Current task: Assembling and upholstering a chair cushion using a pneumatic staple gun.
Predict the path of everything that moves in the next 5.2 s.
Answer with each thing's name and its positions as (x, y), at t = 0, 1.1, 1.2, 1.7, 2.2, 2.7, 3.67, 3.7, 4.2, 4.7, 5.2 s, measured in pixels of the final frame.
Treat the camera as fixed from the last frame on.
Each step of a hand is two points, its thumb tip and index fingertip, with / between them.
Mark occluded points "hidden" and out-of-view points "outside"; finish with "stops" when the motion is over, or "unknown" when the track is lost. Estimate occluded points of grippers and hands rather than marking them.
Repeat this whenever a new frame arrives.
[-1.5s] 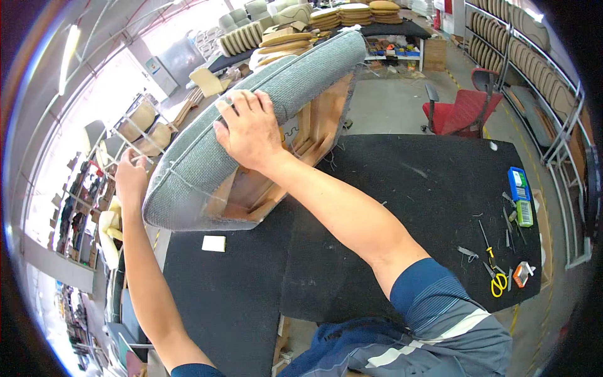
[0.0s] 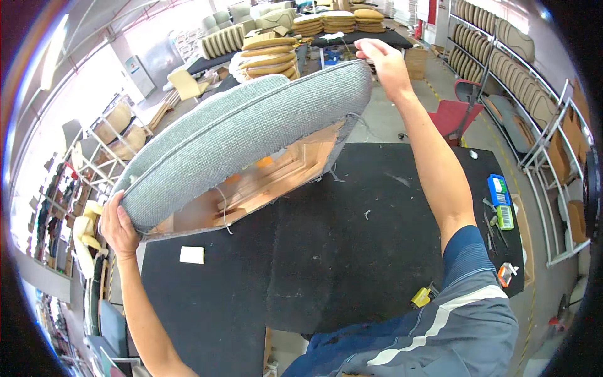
grey-green upholstered seat cushion with wooden frame: (247, 151) (239, 149) (236, 150) (235, 151) (239, 149) (238, 151) (239, 152) (237, 153) (235, 154) (232, 157) (238, 152)
left hand: (118, 208)/(118, 194) (121, 185)/(122, 175) (124, 183)/(125, 173) (179, 132)/(177, 127) (192, 129)/(191, 124) (235, 122)/(213, 105) (93, 166)/(93, 163) (95, 163)/(95, 159) (128, 184)/(132, 183) (107, 189)/(113, 180) (124, 181)/(124, 173)
right hand: (353, 48)/(348, 48) (340, 41)/(344, 52) (341, 41)/(345, 51) (342, 41)/(347, 52) (346, 41)/(350, 52) (347, 41)/(351, 51) (353, 43)/(356, 54) (355, 43)/(358, 55) (359, 44)/(361, 56) (359, 45)/(360, 57) (346, 45)/(349, 55)

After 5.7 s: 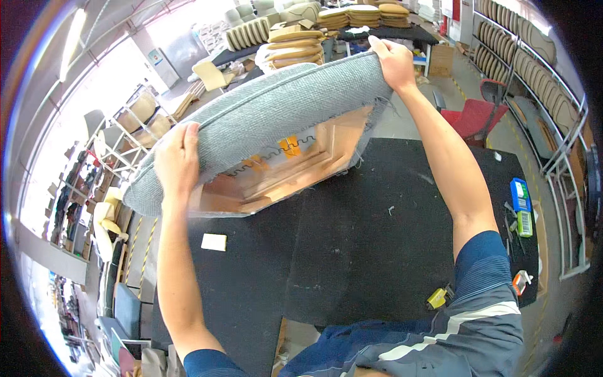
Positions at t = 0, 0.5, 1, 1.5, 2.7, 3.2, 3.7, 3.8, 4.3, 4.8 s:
grey-green upholstered seat cushion with wooden frame: (269, 134) (274, 131) (282, 200) (403, 254) stops
left hand: (190, 125)/(186, 135) (190, 122)/(187, 127) (232, 244)/(231, 241) (309, 334)/(310, 327) (369, 345)/(371, 343) (428, 327)/(428, 327) (456, 314)/(457, 316) (454, 313)/(456, 315) (473, 322)/(472, 323) (468, 324)/(466, 324)
right hand: (375, 38)/(375, 49) (377, 36)/(374, 46) (442, 137)/(428, 140) (412, 296)/(412, 289) (445, 371)/(442, 371) outside outside outside outside (513, 321)/(512, 319)

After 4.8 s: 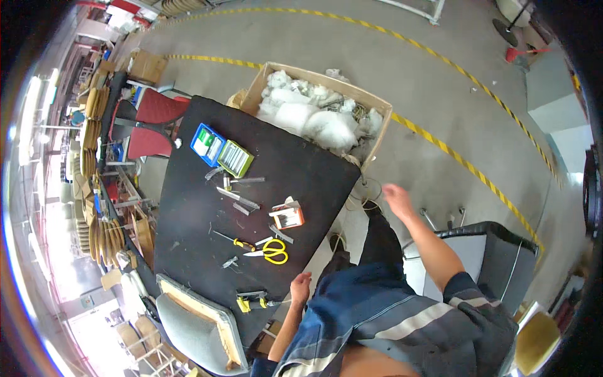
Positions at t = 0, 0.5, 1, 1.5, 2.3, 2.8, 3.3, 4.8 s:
left hand: (307, 278)/(310, 275) (326, 306)/(329, 307) (326, 308)/(328, 308) (326, 300)/(327, 296) (317, 293)/(319, 289) (331, 274)/(332, 273) (334, 266)/(336, 260) (338, 282)/(339, 276)
right hand: (385, 195)/(383, 191) (312, 178)/(310, 171) (313, 182)/(311, 175) (334, 165)/(331, 161) (401, 225)/(401, 225) (396, 209)/(393, 207) (414, 202)/(412, 203) (415, 236)/(414, 238)

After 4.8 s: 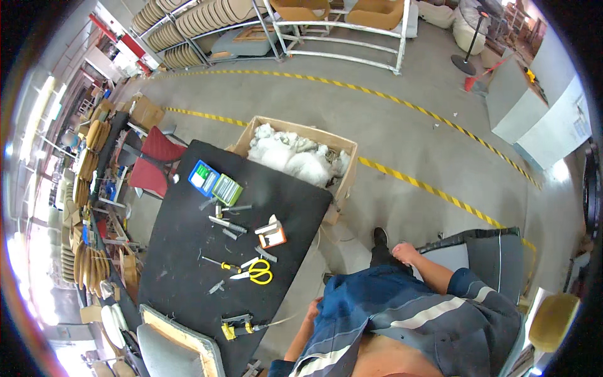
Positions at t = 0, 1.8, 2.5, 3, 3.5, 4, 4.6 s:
left hand: (323, 311)/(324, 307) (355, 153)/(355, 155) (290, 40)/(290, 40) outside outside (231, 30)/(230, 29) (230, 57)/(230, 59)
right hand: (393, 255)/(393, 257) (428, 141)/(428, 143) (338, 49)/(338, 51) (347, 61)/(348, 63) (315, 49)/(315, 50) (259, 40)/(262, 42) (252, 37)/(258, 38)

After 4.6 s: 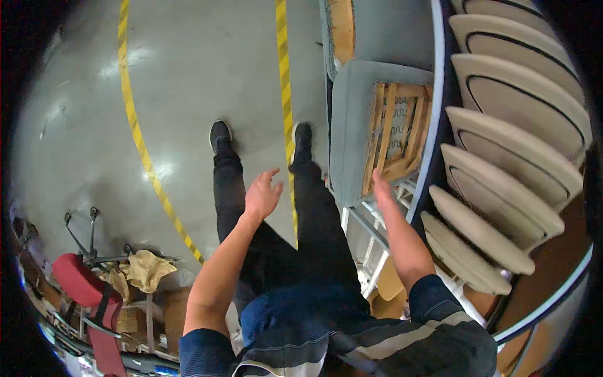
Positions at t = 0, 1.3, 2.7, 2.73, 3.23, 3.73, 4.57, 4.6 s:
grey-green upholstered seat cushion with wooden slats: (382, 130) (387, 117) (386, 124) (381, 126) (370, 116) stops
grey-green upholstered seat cushion with wooden frame: (379, 30) (379, 30) (379, 30) (379, 30) (379, 30) (379, 30) (358, 0) outside
left hand: (281, 185)/(276, 171) (371, 111)/(351, 88) (364, 130)/(340, 115) (361, 132)/(336, 117) (350, 132)/(328, 123) (297, 131)/(292, 126) (329, 81)/(319, 79) (329, 82)/(319, 80)
right hand: (374, 170)/(371, 174) (406, 142)/(403, 143) (408, 135)/(407, 140) (402, 136)/(399, 143) (400, 104)/(398, 107) (388, 58)/(386, 72) (389, 67)/(393, 69) (390, 67)/(393, 69)

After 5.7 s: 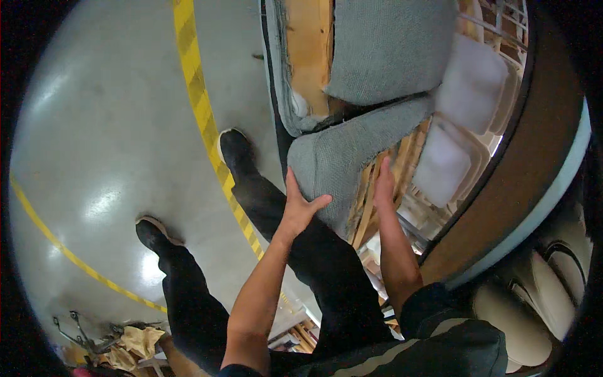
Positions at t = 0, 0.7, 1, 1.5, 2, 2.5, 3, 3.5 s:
grey-green upholstered seat cushion with wooden slats: (356, 165) (365, 198) (365, 198) hidden hidden hidden hidden hidden
left hand: (330, 201)/(288, 170) (217, 254)/(202, 236) (152, 346)/(149, 339) (249, 338)/(248, 330) (258, 348)/(249, 341) (287, 337)/(282, 331) (291, 345)/(289, 338) (279, 348)/(278, 343)
right hand: (386, 160)/(375, 161) (333, 221)/(338, 205) (283, 290)/(285, 278) (138, 284)/(152, 273) (183, 364)/(180, 354) outside (204, 366)/(198, 362) (215, 326)/(212, 332)

